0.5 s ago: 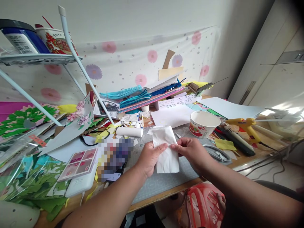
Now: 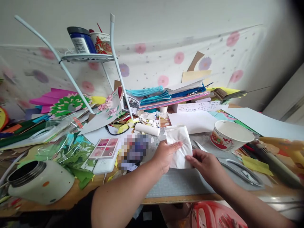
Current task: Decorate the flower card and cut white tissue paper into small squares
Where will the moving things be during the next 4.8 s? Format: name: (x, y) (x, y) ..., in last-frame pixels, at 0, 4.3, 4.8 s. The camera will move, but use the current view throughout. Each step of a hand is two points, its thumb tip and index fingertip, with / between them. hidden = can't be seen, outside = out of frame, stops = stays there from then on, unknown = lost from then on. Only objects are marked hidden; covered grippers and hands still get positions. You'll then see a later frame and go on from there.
folded white tissue paper: (180, 147) (179, 140) (186, 149)
large silver scissors: (226, 164) (212, 185) (220, 184)
left hand: (185, 143)/(182, 141) (177, 138)/(177, 137) (185, 146)/(184, 135)
right hand: (185, 157)/(190, 164) (228, 212)/(199, 189) (227, 204)/(201, 178)

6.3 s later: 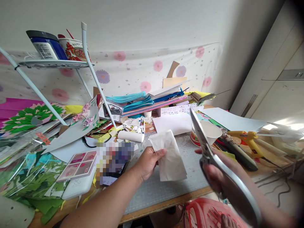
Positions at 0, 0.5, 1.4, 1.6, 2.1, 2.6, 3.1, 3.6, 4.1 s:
folded white tissue paper: (169, 156) (168, 153) (172, 162) (174, 165) (175, 161) (175, 158) (173, 158) (175, 158) (167, 150)
large silver scissors: (208, 154) (199, 164) (198, 179) stops
left hand: (167, 151)/(169, 148) (166, 148)/(168, 146) (174, 158)/(174, 154) (172, 157)/(172, 154) (174, 161)/(175, 156) (173, 154)/(174, 157) (173, 157)/(169, 154) (181, 169)/(177, 166) (171, 151)/(169, 145)
right hand: (202, 167)/(194, 157) (198, 166)/(196, 155) (175, 156)/(173, 156) (179, 156)/(178, 159) (182, 157)/(181, 160) (185, 156)/(180, 159) (177, 157)/(180, 161) (178, 157)/(181, 161) (177, 155)/(179, 159)

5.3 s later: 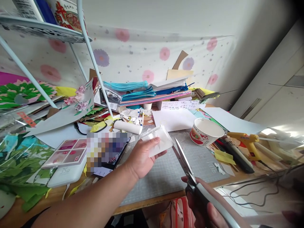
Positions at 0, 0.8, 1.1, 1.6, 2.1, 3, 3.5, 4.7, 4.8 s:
folded white tissue paper: (159, 139) (157, 139) (157, 139) (157, 140) (156, 141) (163, 149) (163, 148) (151, 130) (152, 131)
large silver scissors: hidden (188, 178) (188, 177) (185, 175) (183, 174) (183, 173) (184, 172) (182, 179) (182, 180)
left hand: (161, 138)/(161, 131) (159, 137)/(159, 129) (161, 139)/(158, 130) (162, 139)/(160, 131) (161, 139)/(159, 131) (168, 148)/(169, 140) (167, 148)/(167, 143) (151, 133)/(149, 131) (150, 132)/(149, 131)

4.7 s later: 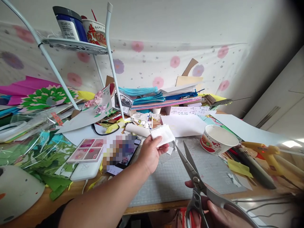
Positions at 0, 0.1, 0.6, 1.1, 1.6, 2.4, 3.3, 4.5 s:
folded white tissue paper: (163, 134) (164, 135) (165, 138) (167, 139) (169, 138) (168, 138) (168, 141) (172, 148)
large silver scissors: (197, 184) (197, 185) (188, 179) (187, 176) (190, 176) stops
left hand: (163, 137)/(161, 135) (163, 136)/(161, 135) (164, 138)/(164, 136) (168, 140)/(167, 136) (170, 141)/(168, 138) (169, 140)/(168, 137) (170, 142)/(170, 136) (178, 149)/(178, 144)

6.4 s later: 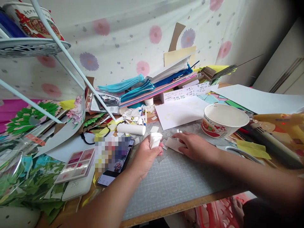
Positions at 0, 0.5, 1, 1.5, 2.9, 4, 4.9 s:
folded white tissue paper: (155, 139) (155, 140) (160, 144) (160, 145) (168, 149) (158, 147) (161, 166)
narrow white tissue strip: (174, 144) (172, 154) (176, 162) (178, 166) (178, 183) (178, 186) (181, 190)
left hand: (164, 148)/(161, 140) (167, 147)/(162, 141) (170, 152)/(168, 145) (171, 153)/(169, 144) (167, 150)/(173, 148) (166, 150)/(164, 142) (174, 167)/(175, 155)
right hand: (180, 147)/(172, 137) (182, 161)/(171, 141) (184, 168)/(172, 149) (186, 165)/(169, 156) (178, 170)/(177, 164) (193, 183)/(178, 184) (193, 182)/(181, 187)

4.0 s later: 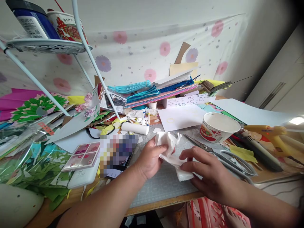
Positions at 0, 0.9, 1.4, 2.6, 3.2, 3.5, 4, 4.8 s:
folded white tissue paper: (164, 142) (168, 157) (169, 157) (173, 161) (174, 161) (174, 161) (175, 166) (223, 177)
narrow white tissue strip: (183, 170) (187, 170) (190, 169) hidden hidden hidden hidden hidden
left hand: (172, 144)/(170, 138) (180, 156)/(179, 149) (177, 149)/(180, 149) (167, 145)/(182, 148) (189, 166)/(186, 170) (180, 169)/(182, 175) (185, 179)/(182, 181) (217, 171)/(212, 160)
right hand: (194, 173)/(182, 172) (195, 170)/(186, 172) (200, 171)/(188, 172) (174, 151)/(180, 159) (177, 153)/(181, 157) (178, 154)/(176, 137) (178, 166)/(175, 158) (226, 161)/(233, 165)

